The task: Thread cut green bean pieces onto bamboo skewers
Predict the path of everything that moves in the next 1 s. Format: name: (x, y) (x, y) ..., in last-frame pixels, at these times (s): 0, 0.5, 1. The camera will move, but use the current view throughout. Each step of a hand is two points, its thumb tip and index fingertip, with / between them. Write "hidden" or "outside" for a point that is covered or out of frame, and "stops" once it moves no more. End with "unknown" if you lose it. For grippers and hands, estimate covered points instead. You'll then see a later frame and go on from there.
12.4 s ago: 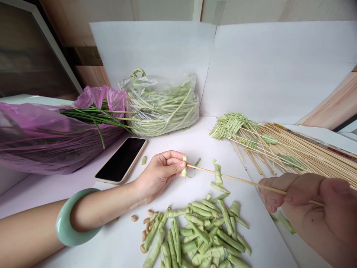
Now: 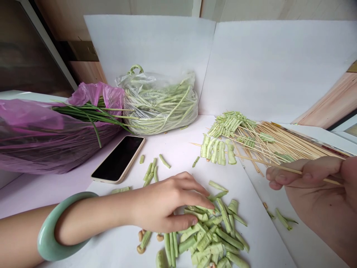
left hand: (199, 223)/(221, 216) (195, 216)/(209, 205) (203, 236)/(222, 206)
right hand: (340, 164)/(310, 183) (349, 168)/(314, 186) (354, 165)/(310, 183)

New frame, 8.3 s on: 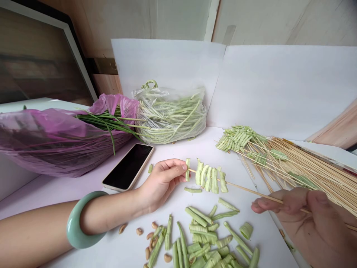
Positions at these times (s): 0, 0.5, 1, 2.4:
bamboo skewer: (259, 194) (263, 196) (263, 194) (260, 176)
cut green bean piece: (223, 182) (225, 183) (224, 183) (206, 170)
cut green bean piece: (214, 180) (216, 183) (216, 181) (200, 170)
cut green bean piece: (209, 179) (210, 181) (209, 180) (195, 169)
cut green bean piece: (204, 176) (205, 179) (204, 178) (191, 168)
cut green bean piece: (199, 173) (200, 176) (199, 175) (187, 167)
right hand: (314, 189)/(291, 213) (308, 190)/(292, 216) (300, 187)/(287, 212) (305, 166)/(290, 171)

